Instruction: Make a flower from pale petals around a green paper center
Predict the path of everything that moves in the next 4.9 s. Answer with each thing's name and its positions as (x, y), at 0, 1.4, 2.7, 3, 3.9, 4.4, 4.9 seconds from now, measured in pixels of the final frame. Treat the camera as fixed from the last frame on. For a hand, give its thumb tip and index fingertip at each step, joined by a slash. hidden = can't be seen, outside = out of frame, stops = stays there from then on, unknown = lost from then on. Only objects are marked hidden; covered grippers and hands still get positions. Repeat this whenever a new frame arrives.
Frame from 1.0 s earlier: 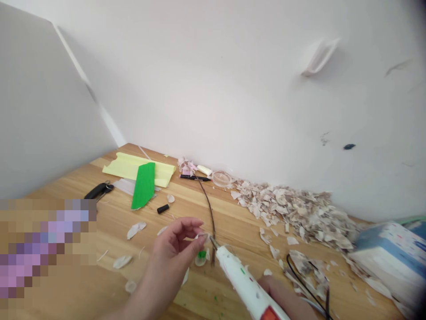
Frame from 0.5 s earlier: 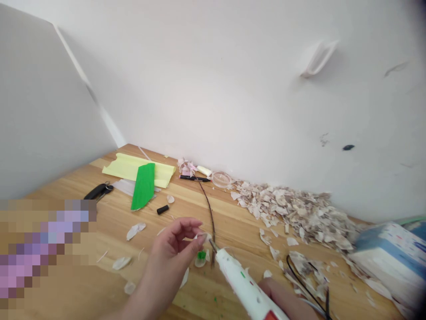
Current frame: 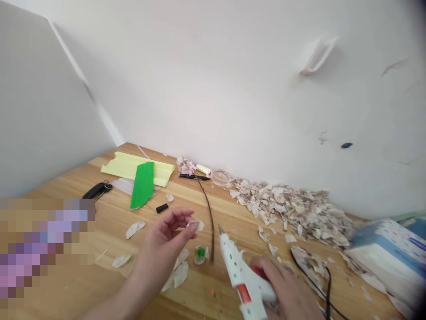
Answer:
white hot glue gun: (242, 280) (273, 275) stops
pale petal: (198, 226) (196, 222) (207, 237) (209, 242) (217, 246) (225, 250) (211, 241)
green paper flower center with petals: (200, 254) (211, 242) (225, 253) (224, 252) (224, 252) (228, 252) (218, 245)
left hand: (198, 222)/(193, 214) (195, 216)/(194, 205) (201, 240)/(204, 221) (203, 245)/(206, 225) (207, 253)/(210, 229) (210, 241)/(211, 256) (210, 243)/(212, 262)
right hand: (261, 289)/(248, 267) (211, 243)/(212, 233) (220, 246)/(226, 246) (217, 247)/(225, 247) (217, 248)/(225, 245) (223, 248)/(228, 242) (216, 250)/(222, 239)

